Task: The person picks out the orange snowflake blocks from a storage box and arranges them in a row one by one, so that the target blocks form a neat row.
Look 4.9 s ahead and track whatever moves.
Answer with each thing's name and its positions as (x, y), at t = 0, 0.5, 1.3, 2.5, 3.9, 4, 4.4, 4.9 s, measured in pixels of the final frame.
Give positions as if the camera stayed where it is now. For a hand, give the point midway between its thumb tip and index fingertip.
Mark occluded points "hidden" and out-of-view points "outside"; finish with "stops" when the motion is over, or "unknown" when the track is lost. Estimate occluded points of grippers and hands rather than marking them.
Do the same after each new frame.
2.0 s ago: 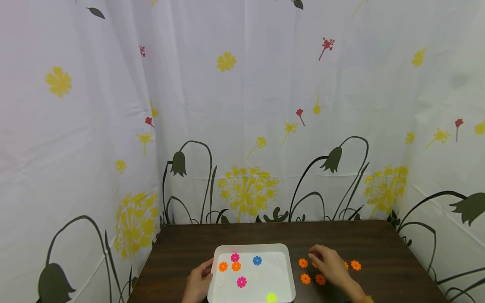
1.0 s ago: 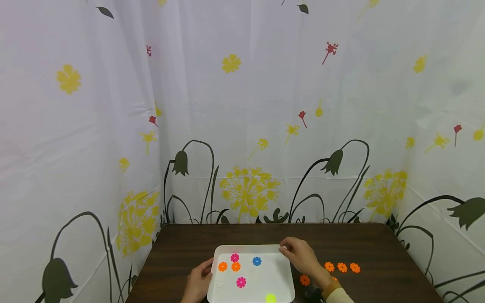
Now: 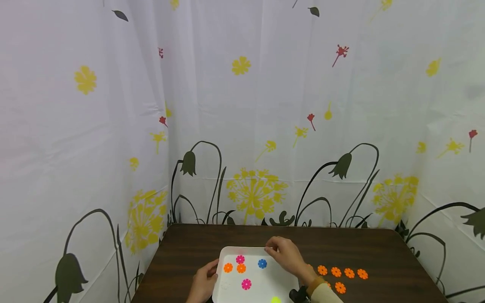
right hand: (255, 246) (244, 247) (233, 252) (223, 263) (218, 266) (217, 265) (219, 266) (223, 261)

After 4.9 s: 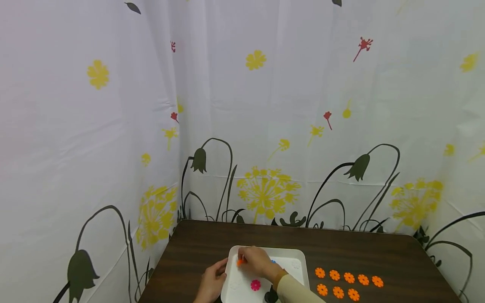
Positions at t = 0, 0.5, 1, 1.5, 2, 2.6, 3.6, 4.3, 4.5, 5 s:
orange snowflake block: (240, 262) (247, 258) (261, 254) (271, 253) (282, 255) (295, 256) (319, 265) (337, 272) (341, 273) (351, 276)
right hand: (231, 260) (236, 256) (250, 253) (258, 252) (268, 253) (281, 254) (304, 260) (321, 268) (326, 267) (335, 270)

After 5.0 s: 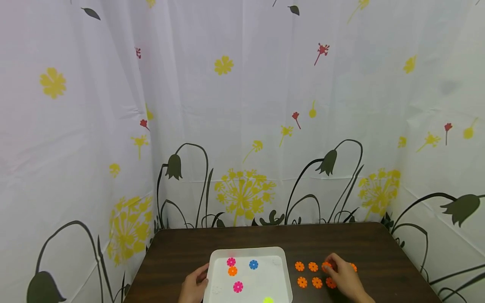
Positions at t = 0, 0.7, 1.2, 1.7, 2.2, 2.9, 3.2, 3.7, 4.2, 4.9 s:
orange snowflake block: (327, 266) (340, 273) (343, 278) (345, 280) stops
right hand: (313, 263) (325, 269) (329, 274) (331, 276) (331, 269) (300, 247) (286, 243) (270, 244) (260, 244) (245, 246)

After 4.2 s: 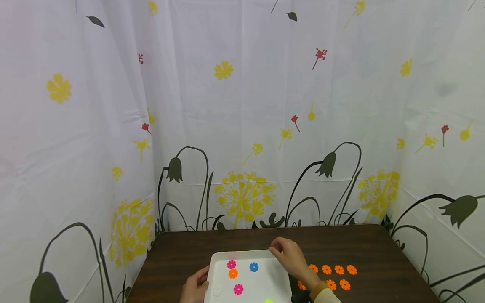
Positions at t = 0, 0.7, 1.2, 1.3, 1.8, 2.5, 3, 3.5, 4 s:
right hand: (260, 247) (245, 248) (235, 250) (234, 252) (229, 257) (224, 260) (221, 269) (221, 273) (222, 275)

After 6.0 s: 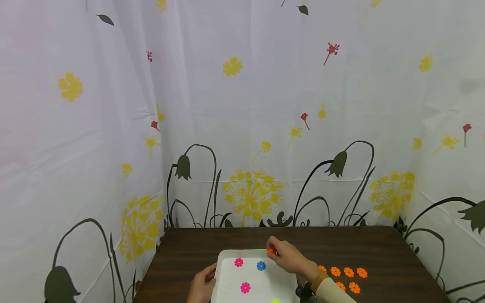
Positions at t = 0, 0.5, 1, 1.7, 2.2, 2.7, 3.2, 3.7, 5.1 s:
orange snowflake block: (271, 252) (293, 252) (315, 254) (346, 259) (360, 267) (370, 278) (370, 282) (369, 285) (368, 288)
right hand: (258, 251) (279, 250) (300, 253) (330, 256) (344, 262) (353, 273) (352, 277) stops

